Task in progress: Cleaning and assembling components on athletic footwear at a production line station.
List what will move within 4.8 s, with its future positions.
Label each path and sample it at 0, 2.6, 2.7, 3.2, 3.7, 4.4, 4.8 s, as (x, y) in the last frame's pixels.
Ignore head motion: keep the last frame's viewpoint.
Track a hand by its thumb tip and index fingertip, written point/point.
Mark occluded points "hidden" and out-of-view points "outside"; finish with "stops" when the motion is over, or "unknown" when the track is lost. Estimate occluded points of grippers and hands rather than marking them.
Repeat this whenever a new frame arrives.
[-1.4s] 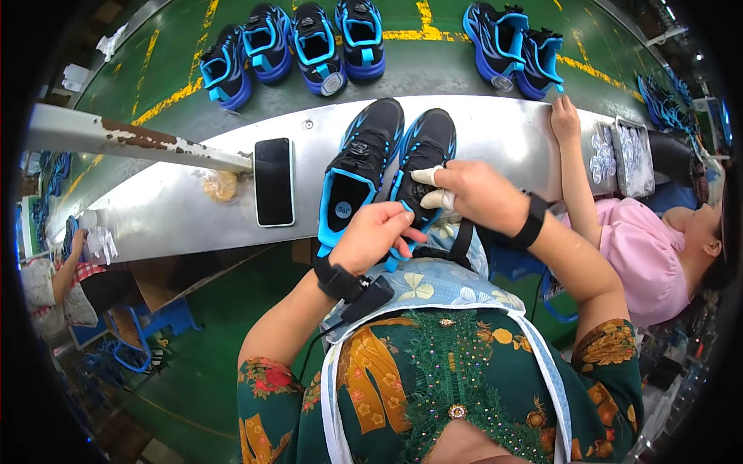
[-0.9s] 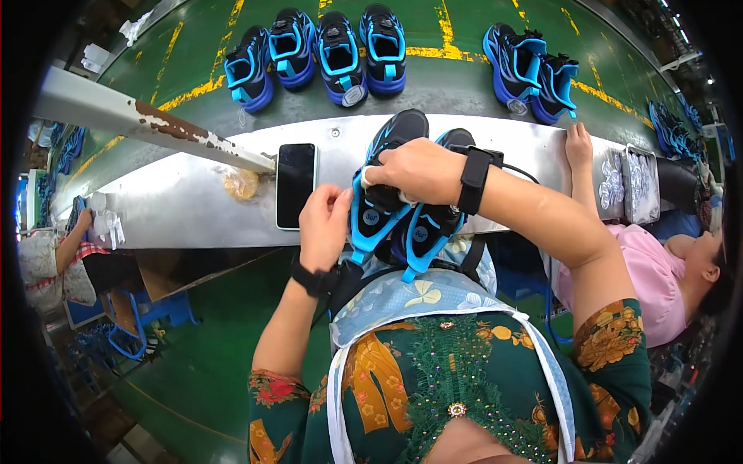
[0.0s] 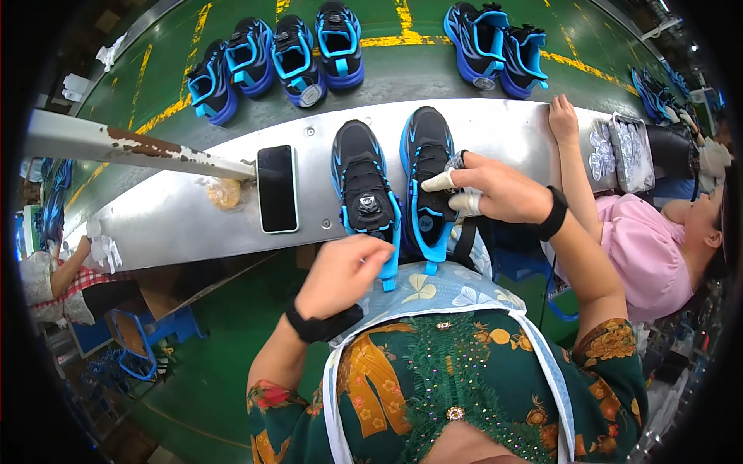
black and blue sneaker (left foot): (365, 191) (384, 190) (385, 190) (393, 192) (395, 185) stops
black and blue sneaker (right foot): (428, 180) (444, 181) (443, 181) (444, 180) (447, 176) stops
small gray cleaning cloth: (456, 164) hidden hidden hidden hidden (477, 161) (447, 155)
left hand: (383, 254)/(386, 244) (401, 218)/(399, 190) (394, 216)/(396, 189) (409, 230)/(413, 192) (410, 221)/(395, 179) (401, 225)/(401, 201) (381, 229)/(397, 237)
right hand: (449, 214)/(427, 190) (448, 205)/(445, 177) (448, 218)/(446, 183) (455, 202)/(457, 177) (461, 195)/(456, 174) (462, 205)/(446, 170) (435, 209)/(423, 180)

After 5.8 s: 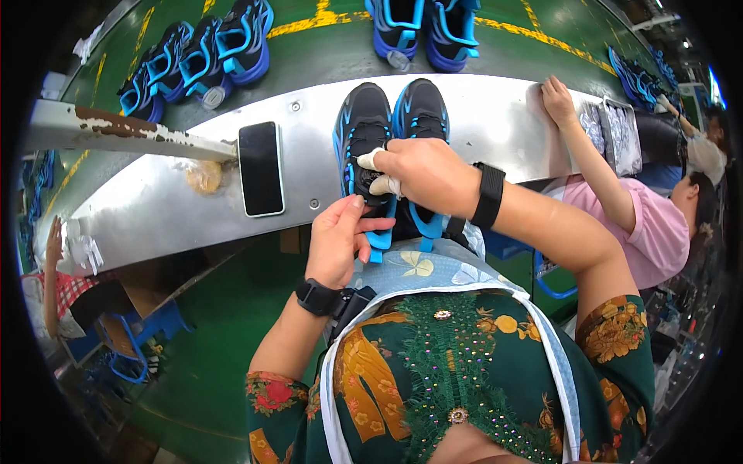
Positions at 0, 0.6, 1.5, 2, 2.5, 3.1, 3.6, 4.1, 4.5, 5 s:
black and blue sneaker (left foot): (366, 162) (365, 154) (389, 126) (399, 129) (332, 128) (269, 22) stops
black and blue sneaker (right foot): (423, 157) (417, 158) (420, 158) (420, 159) (376, 167) (329, 18) stops
black and blue sneaker (left foot): (396, 28) (396, 28) (396, 28) (396, 28) (396, 28) (437, 60) (423, 114) (423, 114) (423, 114) (404, 125)
black and blue sneaker (right foot): (452, 32) (452, 32) (452, 32) (452, 32) (452, 32) (477, 73) (456, 142) (462, 143) (460, 143) (475, 146)
left hand: (356, 196)/(373, 201) (410, 213)/(379, 152) (425, 179)/(411, 154) (415, 193)/(403, 167) (330, 203)/(342, 143) (314, 38)/(316, 41) (445, 219)/(446, 216) (442, 181)/(443, 189) (445, 183)/(449, 190) (365, 157)/(361, 163)
right hand: (379, 187)/(366, 162) (425, 176)/(412, 149) (421, 201)/(450, 137) (434, 200)/(458, 138) (442, 75)/(435, 28) (444, 126)/(440, 112) (491, 152)/(467, 115) (462, 164)/(433, 149) (466, 173)/(447, 146) (434, 136)/(389, 129)

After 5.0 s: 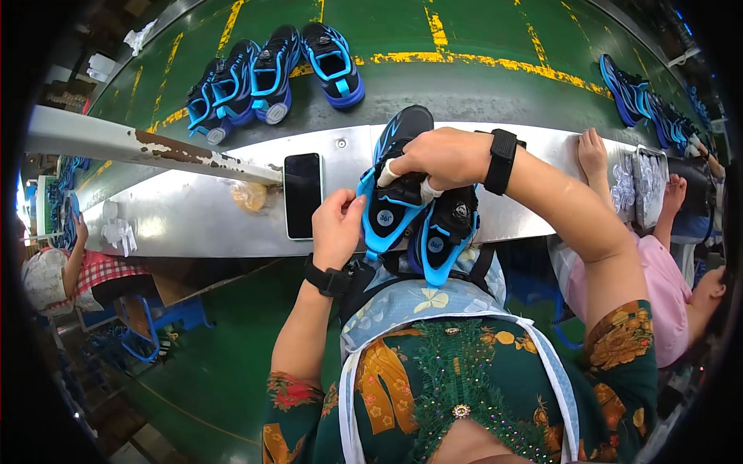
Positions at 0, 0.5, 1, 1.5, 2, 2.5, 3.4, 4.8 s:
black and blue sneaker (left foot): (392, 180) (400, 173) (407, 202) (414, 205) (424, 206) (428, 207) (450, 217) (479, 219)
black and blue sneaker (right foot): (447, 217) (447, 217) (471, 205) (478, 210) (483, 211) (490, 213) (508, 222) (524, 222)
small gray cleaning cloth: hidden hidden (492, 184) (484, 212) hidden hidden hidden hidden
left hand: (364, 202)/(361, 206) (397, 200)/(406, 210) (411, 258)/(418, 252) (415, 213)/(422, 194) (425, 230)/(439, 204) (430, 228)/(437, 197) (444, 242)/(456, 204) (469, 244)/(489, 216)
right hand: (424, 191)/(380, 182) (417, 193)/(391, 177) (486, 233)/(463, 212) (476, 221)/(487, 206) (487, 234)/(497, 216) (489, 227)/(506, 211) (500, 240)/(506, 217) (528, 242)/(533, 216)

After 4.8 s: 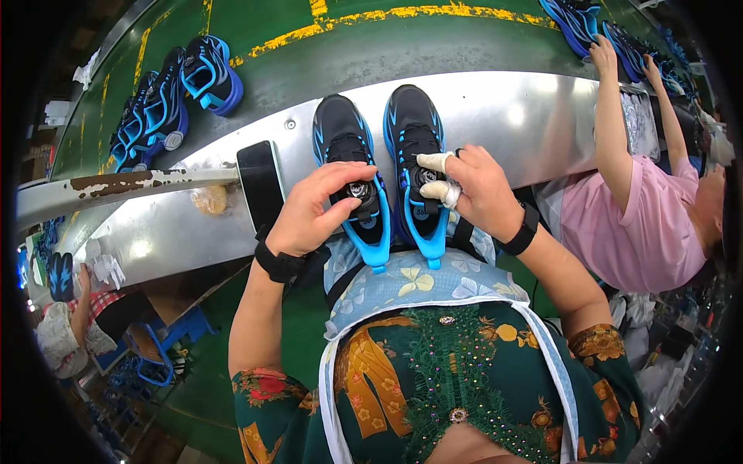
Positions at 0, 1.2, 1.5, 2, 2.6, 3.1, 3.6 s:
black and blue sneaker (left foot): (353, 179) (360, 166) (371, 159) (371, 159) (371, 159) (375, 166) (372, 154)
black and blue sneaker (right foot): (418, 171) (423, 161) (427, 159) (433, 156) stops
small gray cleaning cloth: hidden (457, 166) (467, 150) (442, 133) (463, 140) hidden hidden
left hand: (354, 206)/(369, 172) (360, 200)/(369, 176) (373, 197)/(385, 188) (428, 185)/(444, 190) (435, 185)/(449, 188) (367, 206)/(393, 211) (386, 197)/(395, 187)
right hand: (429, 192)/(429, 161) (435, 186)/(426, 151) (454, 169)/(443, 143) (438, 180)/(425, 162) (457, 181)/(441, 156) (442, 160)/(422, 135) (396, 175)/(363, 155)

